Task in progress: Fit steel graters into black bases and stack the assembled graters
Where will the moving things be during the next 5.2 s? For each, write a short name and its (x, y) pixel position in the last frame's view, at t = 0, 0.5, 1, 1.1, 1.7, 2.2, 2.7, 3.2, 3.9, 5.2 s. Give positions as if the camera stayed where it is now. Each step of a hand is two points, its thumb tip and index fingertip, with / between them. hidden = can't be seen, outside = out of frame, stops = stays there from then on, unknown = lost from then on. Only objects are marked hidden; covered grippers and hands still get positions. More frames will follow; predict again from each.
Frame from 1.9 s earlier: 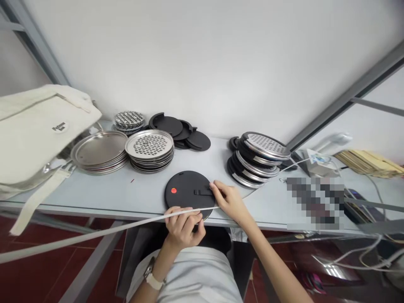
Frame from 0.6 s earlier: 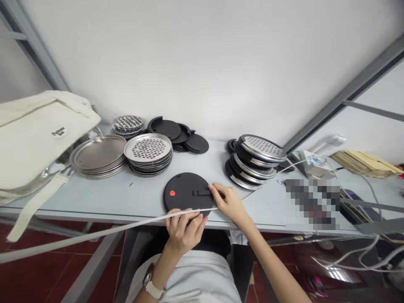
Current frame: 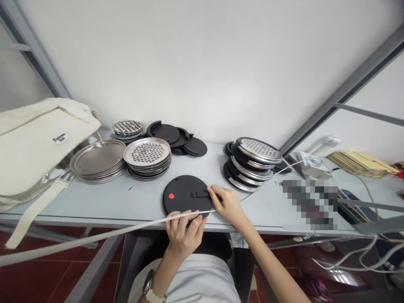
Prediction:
left hand: (202, 215)/(202, 218) (197, 219)/(197, 224) (195, 204)/(195, 214) (191, 187)/(190, 196) (211, 168)/(204, 175) (212, 173)/(204, 179) (210, 173)/(203, 179) stops
right hand: (209, 191)/(216, 202) (211, 188)/(218, 199) (211, 188)/(215, 197) (212, 187)/(215, 196) (215, 181)/(217, 190) (209, 184)/(216, 193) (208, 183)/(214, 193) (209, 186)/(217, 196) (210, 187)/(214, 196) (209, 185)/(213, 195)

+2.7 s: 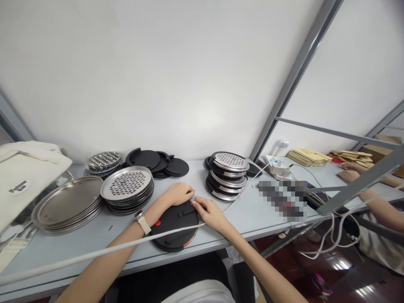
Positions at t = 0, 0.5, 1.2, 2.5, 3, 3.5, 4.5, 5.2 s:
right hand: (193, 202)/(200, 211) (194, 205)/(203, 214) (195, 206)/(200, 214) (194, 204)/(199, 214) (195, 206)/(200, 214) (194, 206)/(200, 214) (195, 206)/(200, 214) (196, 208)/(191, 210)

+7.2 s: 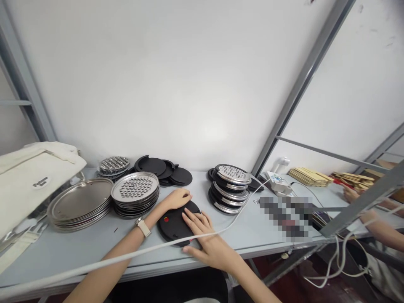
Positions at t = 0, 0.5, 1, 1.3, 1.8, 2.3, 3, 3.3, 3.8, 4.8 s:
black round base with steel grater: (179, 222) (179, 219) (179, 217) (177, 221) (186, 208) (194, 195) (201, 196) (246, 182) (272, 171) (251, 171)
left hand: (192, 195)/(186, 202) (194, 191)/(189, 200) (194, 190)/(189, 200) (194, 191)/(191, 202) (195, 189)/(201, 197) unknown
right hand: (184, 254)/(182, 216) (181, 248)/(177, 219) (184, 242)/(181, 217) (180, 254)/(182, 219) (198, 216)/(197, 205) (210, 186)/(211, 197) (206, 193)/(209, 191) (249, 174)/(245, 174) (277, 173)/(276, 174) unknown

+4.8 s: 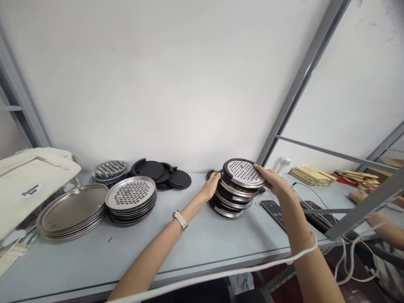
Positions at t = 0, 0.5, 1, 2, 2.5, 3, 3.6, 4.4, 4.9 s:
black round base with steel grater: (251, 175) (242, 175) (235, 170) (235, 170) (235, 170) (227, 161) (260, 149) (248, 170) (242, 171)

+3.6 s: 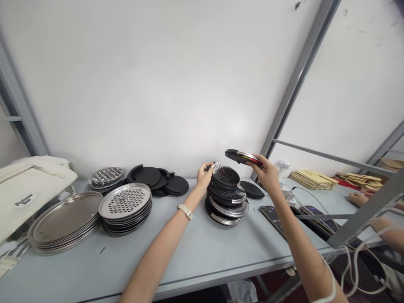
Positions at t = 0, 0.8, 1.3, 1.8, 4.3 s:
black round base with steel grater: (244, 157) (228, 179) (228, 178) (232, 181) (232, 182)
stack of assembled graters: (226, 196) (226, 200) (226, 202) stops
right hand: (248, 162)/(248, 158) (236, 191)/(229, 180) (231, 216)/(249, 193) (228, 211)/(247, 188) (248, 179)/(243, 181)

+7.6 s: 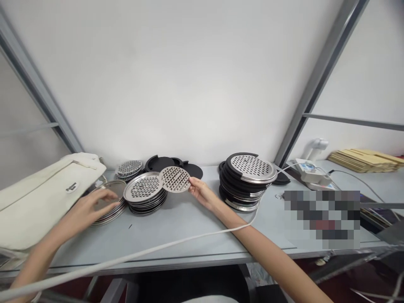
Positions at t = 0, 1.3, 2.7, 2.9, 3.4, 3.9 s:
small perforated steel grater disc: (175, 179) (184, 169) (185, 206) (187, 206) (189, 208) (187, 210)
plain round steel tray: (106, 198) hidden (190, 212) stops
right hand: (189, 179)/(188, 182) (197, 169)/(197, 171) (189, 186)/(199, 191) (192, 187)/(200, 192) (195, 189)/(203, 194) (188, 203)/(197, 199)

